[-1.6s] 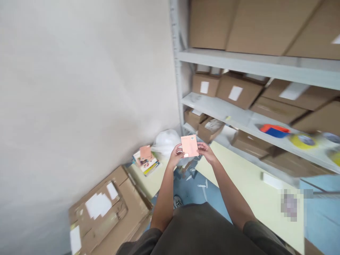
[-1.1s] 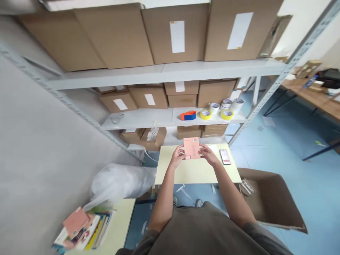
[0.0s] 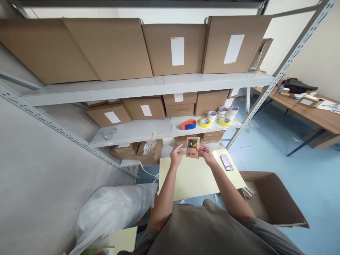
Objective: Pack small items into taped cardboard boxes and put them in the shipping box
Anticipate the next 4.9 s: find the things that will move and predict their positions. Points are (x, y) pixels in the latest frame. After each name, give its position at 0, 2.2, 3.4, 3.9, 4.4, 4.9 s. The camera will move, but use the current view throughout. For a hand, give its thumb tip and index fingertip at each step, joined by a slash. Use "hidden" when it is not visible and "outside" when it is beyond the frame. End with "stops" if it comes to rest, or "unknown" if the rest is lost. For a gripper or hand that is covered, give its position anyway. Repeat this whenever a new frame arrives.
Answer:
small pink box: (193, 147) (165, 165) stops
orange and blue tape dispenser: (188, 125) (188, 125) (188, 124) (189, 128) (203, 160) (219, 174)
left hand: (188, 151)/(185, 144) (163, 171)/(163, 169) (192, 141)/(190, 136) (187, 144)/(185, 139) (188, 158)/(188, 153) (195, 168)/(195, 164)
right hand: (196, 150)/(195, 145) (166, 169)/(167, 168) (194, 127)/(192, 122) (193, 132)/(192, 130) (205, 162)/(204, 163) (220, 175)/(218, 174)

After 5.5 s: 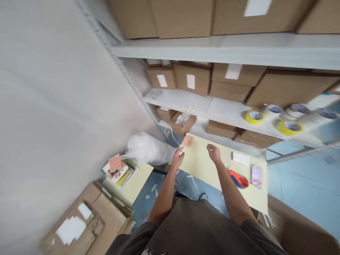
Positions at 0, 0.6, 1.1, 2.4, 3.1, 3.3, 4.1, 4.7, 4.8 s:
white foam wrap sheet: hidden (131, 149) (132, 150) (165, 141) (200, 162) (196, 159) (196, 164) stops
left hand: (184, 153)/(184, 148) (130, 157)/(128, 154) (125, 155)/(129, 156) (144, 139)/(146, 140) (180, 145)/(178, 147) (177, 144)/(175, 146) (177, 149)/(177, 150) (182, 164)/(185, 158) (184, 168)/(186, 161)
right hand: (208, 147)/(206, 146) (142, 147)/(142, 144) (141, 153)/(141, 149) (176, 139)/(181, 140) (230, 170)/(231, 167) (225, 168)/(225, 165) (235, 183)/(238, 180) (203, 173)/(207, 167) (205, 174)/(208, 167)

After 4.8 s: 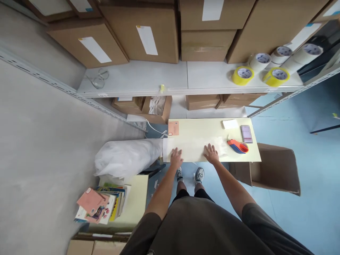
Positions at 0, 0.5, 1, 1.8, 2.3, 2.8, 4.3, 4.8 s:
small pink box: (174, 128) (174, 128) (170, 128) (173, 148) (174, 148) (175, 148) (183, 146) (189, 146)
left hand: (183, 159)/(182, 150) (173, 146)/(172, 140) (166, 134)/(167, 132) (169, 155)/(169, 152) (168, 153)/(167, 152) unknown
right hand: (205, 154)/(205, 146) (186, 142)/(186, 135) (173, 141)/(170, 136) (176, 152)/(178, 153) (179, 159)/(177, 151) (179, 158)/(176, 149) (187, 145)/(185, 146) (197, 149)/(194, 149)

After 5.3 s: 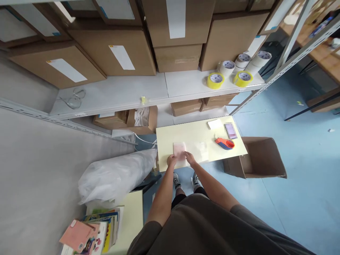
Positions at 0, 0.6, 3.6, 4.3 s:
small pink box: (180, 150) (194, 150) hidden hidden
white foam wrap sheet: (189, 153) (195, 152) (166, 141) (166, 141)
left hand: (177, 158)/(177, 157) (196, 156)/(195, 153) unknown
right hand: (183, 153)/(181, 152) (203, 150)/(200, 150) (172, 166)/(168, 162) (141, 220)/(138, 208)

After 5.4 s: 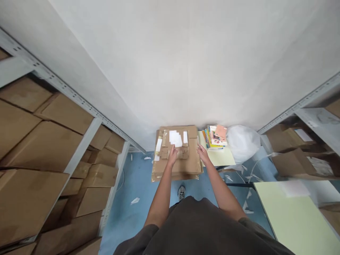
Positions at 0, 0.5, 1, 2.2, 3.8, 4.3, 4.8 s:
small cardboard box with white labels: (176, 144) (173, 144) (174, 143) (270, 166) (313, 218) (338, 245) outside
left hand: (178, 149)/(175, 145) (164, 154)/(162, 155) (164, 150)/(161, 151) (248, 165)/(243, 154) (306, 211)/(302, 205) outside outside/(339, 209)
right hand: (196, 148)/(196, 143) (175, 158)/(173, 153) (184, 151)/(187, 148) (297, 190)/(295, 179) (290, 223)/(298, 220) outside outside

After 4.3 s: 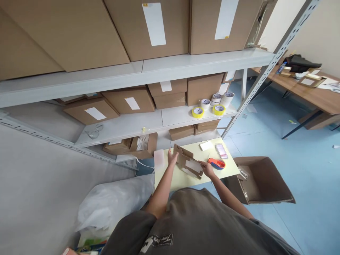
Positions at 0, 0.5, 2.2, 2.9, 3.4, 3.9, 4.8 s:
small cardboard box with white labels: (188, 162) (185, 158) (179, 159) (179, 162) (183, 168) (182, 160) (183, 158)
left hand: (181, 153)/(175, 148) (175, 154)/(171, 150) (171, 156)/(170, 152) (173, 160)/(172, 156) (176, 166)/(175, 161) (177, 154)/(172, 150) (177, 154)/(169, 151)
right hand: (201, 166)/(197, 162) (197, 161)/(198, 152) (186, 164)/(190, 151) (186, 163)/(191, 154) (189, 168)/(194, 158) (189, 160)/(193, 152) (218, 162)/(217, 159)

